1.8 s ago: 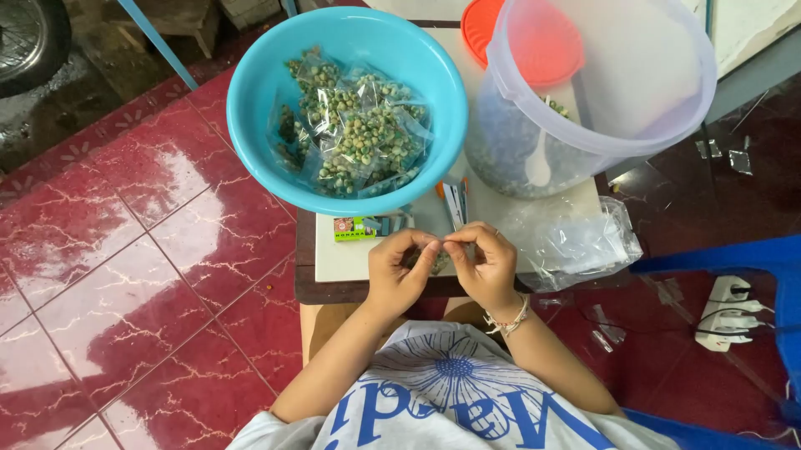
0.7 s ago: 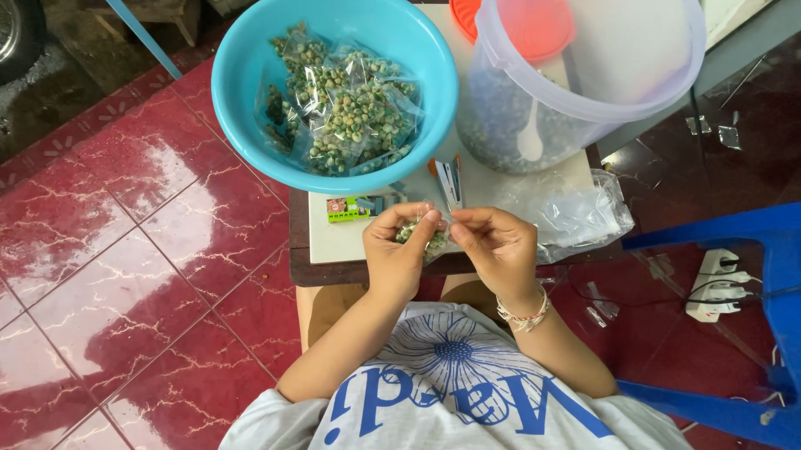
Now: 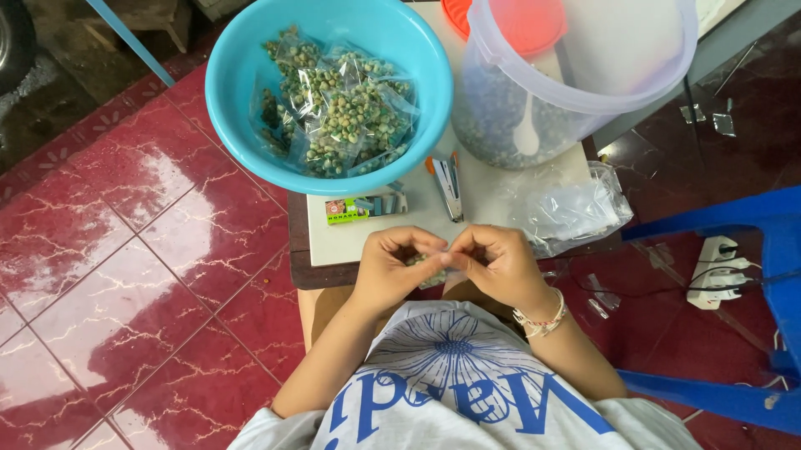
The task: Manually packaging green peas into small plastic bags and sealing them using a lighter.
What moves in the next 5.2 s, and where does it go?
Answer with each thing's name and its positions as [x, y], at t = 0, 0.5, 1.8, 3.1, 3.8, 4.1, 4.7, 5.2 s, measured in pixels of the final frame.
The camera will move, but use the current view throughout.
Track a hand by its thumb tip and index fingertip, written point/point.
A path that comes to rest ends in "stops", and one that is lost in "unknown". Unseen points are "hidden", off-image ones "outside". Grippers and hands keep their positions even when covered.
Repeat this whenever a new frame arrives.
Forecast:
small clear bag of green peas: [429, 266] [436, 278] [413, 246] [401, 245] [420, 253] [425, 258] [428, 250] [419, 245]
orange and metal stapler: [446, 185] [446, 185] [446, 185] [469, 201] [466, 243] [459, 249] [468, 232] [462, 253]
left hand: [456, 260]/[448, 245] [445, 253]/[444, 255] [445, 247]/[426, 219] [430, 245]/[412, 214] [444, 254]/[422, 210] [445, 260]/[431, 214] [448, 264]/[440, 229] [444, 257]/[431, 224]
right hand: [442, 253]/[447, 256] [455, 266]/[452, 267] [437, 217]/[437, 223] [472, 209]/[467, 167] [494, 221]/[457, 244] [475, 222]/[463, 247] [491, 204]/[478, 240] [472, 212]/[487, 258]

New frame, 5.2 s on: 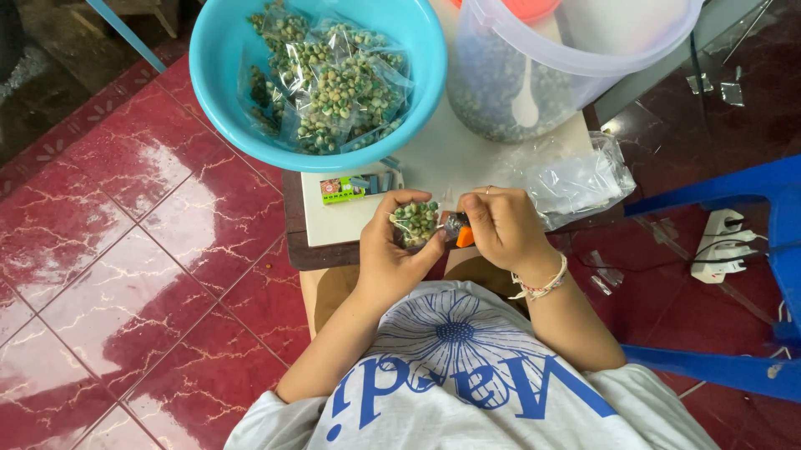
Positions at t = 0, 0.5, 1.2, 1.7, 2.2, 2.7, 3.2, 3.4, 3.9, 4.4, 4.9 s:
small clear bag of green peas: [416, 222] [415, 223] [402, 204] [404, 204] [415, 209] [415, 210] [416, 215] [411, 207] [357, 97] hidden hidden
orange and metal stapler: [459, 229] [453, 232] [448, 177] [439, 173] [446, 170] stops
left hand: [441, 234]/[427, 200] [443, 237]/[432, 206] [406, 215]/[402, 207] [403, 216]/[399, 215] [422, 219]/[415, 208] [423, 220]/[418, 207] [428, 220]/[421, 214] [417, 216]/[411, 205] [406, 206]/[401, 197] [430, 213]/[433, 215] [499, 207]/[508, 196]
right hand: [468, 186]/[485, 233] [461, 187]/[477, 233] [449, 179]/[448, 167] [441, 182]/[458, 141] [433, 217]/[432, 206] [433, 222]/[431, 207] [432, 220]/[435, 216] [424, 212]/[424, 206] [409, 153]/[397, 96] [539, 187]/[552, 156] [542, 188]/[546, 168]

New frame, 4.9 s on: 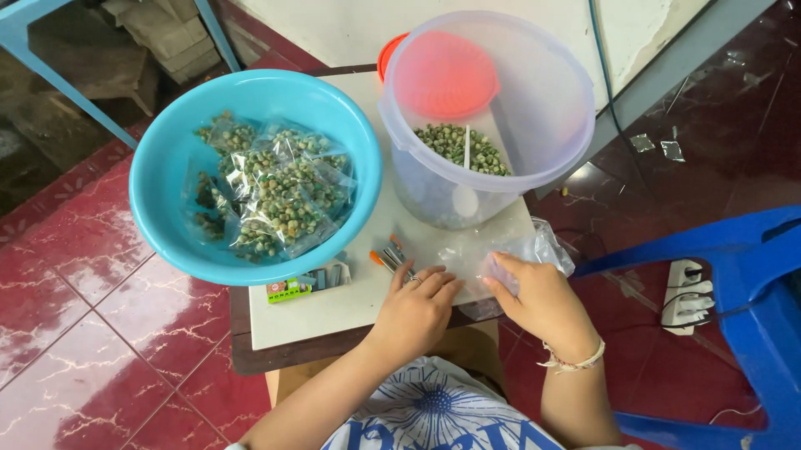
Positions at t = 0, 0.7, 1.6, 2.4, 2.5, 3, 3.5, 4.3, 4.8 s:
small clear plastic bag: hidden [470, 274] [450, 278] [435, 325] [433, 321] [429, 338] [421, 371] [423, 349] [423, 347]
left hand: [449, 297]/[457, 285] [462, 306]/[464, 292] [429, 288]/[433, 287] [421, 326]/[417, 321] [425, 335]/[420, 314] [417, 330]/[403, 301] [435, 399]/[427, 369] [424, 349]/[421, 348] [412, 341]/[399, 337]
right hand: [488, 278]/[492, 255] [490, 278]/[494, 255] [486, 280]/[496, 255] [457, 321]/[452, 320] [453, 320]/[451, 319] [432, 336]/[443, 342] [425, 381]/[444, 376] [426, 355]/[430, 334] [444, 341]/[448, 335]

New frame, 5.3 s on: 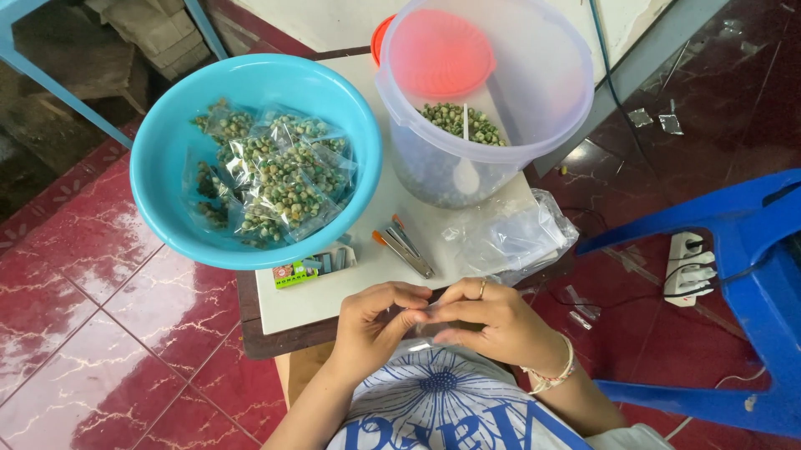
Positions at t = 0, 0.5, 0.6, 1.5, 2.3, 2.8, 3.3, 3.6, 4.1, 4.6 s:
small clear plastic bag: [425, 323] [432, 313] [434, 311] [418, 297] [421, 293] [421, 287] [437, 249] [441, 227] [439, 239] [436, 242]
white plastic spoon: [466, 164] [466, 164] [466, 164] [474, 175] [442, 113] [457, 127] [496, 87] [549, 88] [519, 201] [477, 218]
left hand: [426, 315]/[425, 309] [434, 327]/[435, 305] [429, 315]/[431, 304] [408, 296]/[412, 284] [408, 289]/[412, 279] [407, 284]/[411, 269] [448, 255]/[445, 236] [441, 233]/[435, 214] [440, 247]/[434, 221] [445, 251]/[435, 225]
right hand: [433, 342]/[423, 316] [436, 319]/[434, 316] [440, 321]/[427, 318] [488, 139]/[469, 139] [471, 102]/[474, 105] [472, 130]/[463, 129] [534, 93]/[522, 80] [591, 93]/[581, 76] [564, 198]/[540, 192] [520, 204]/[521, 219]

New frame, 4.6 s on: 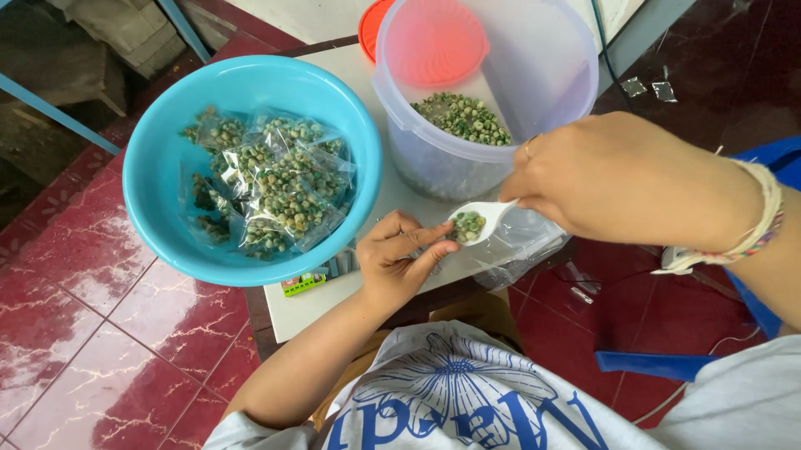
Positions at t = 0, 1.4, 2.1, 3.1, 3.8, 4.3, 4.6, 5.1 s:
small clear plastic bag: [446, 241] [431, 227] [431, 227] [428, 243] [447, 233] [433, 222] [428, 220] [426, 219]
white plastic spoon: [487, 216] [484, 140] [511, 88] [492, 211] [476, 188] [496, 77] [476, 144] [475, 131]
left hand: [454, 250]/[444, 225] [427, 229]/[420, 228] [436, 234]/[427, 225] [452, 245]/[444, 238] [469, 264]/[448, 197] [458, 243]/[435, 196] [451, 236]/[427, 197] [452, 242]/[425, 192]
right hand: [529, 199]/[530, 214] [500, 127]/[487, 129] [566, 75]/[545, 67] [542, 187]/[515, 191] [555, 164]/[536, 182] [552, 42]/[523, 45] [496, 115]/[477, 132] [510, 112]/[488, 120]

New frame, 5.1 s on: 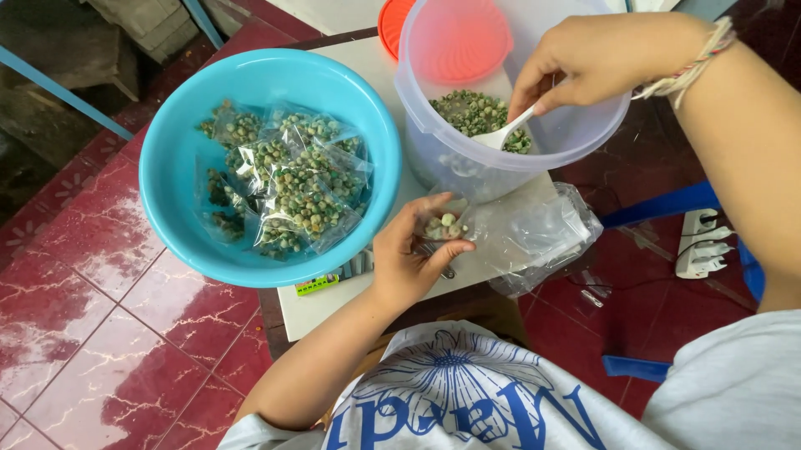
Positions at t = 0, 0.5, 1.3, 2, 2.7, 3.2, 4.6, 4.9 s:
small clear plastic bag: [446, 225] [451, 225] [461, 237] [460, 237] [457, 238] [464, 241] [460, 233] [455, 230]
white plastic spoon: [499, 135] [531, 71] [502, 193] [502, 182] [491, 184] [502, 170] [509, 148] [530, 93]
left hand: [472, 249]/[446, 198] [474, 250]/[451, 199] [484, 265]/[464, 213] [482, 265]/[465, 216] [469, 247]/[466, 232] [475, 275]/[470, 222] [473, 265]/[466, 207] [473, 257]/[460, 205]
right hand: [536, 116]/[513, 123] [595, 55]/[568, 53] [598, 160]/[531, 172] [572, 137]/[534, 149] [554, 140]/[523, 152] [567, 129]/[535, 138] [570, 110]/[538, 118] [598, 64]/[573, 65]

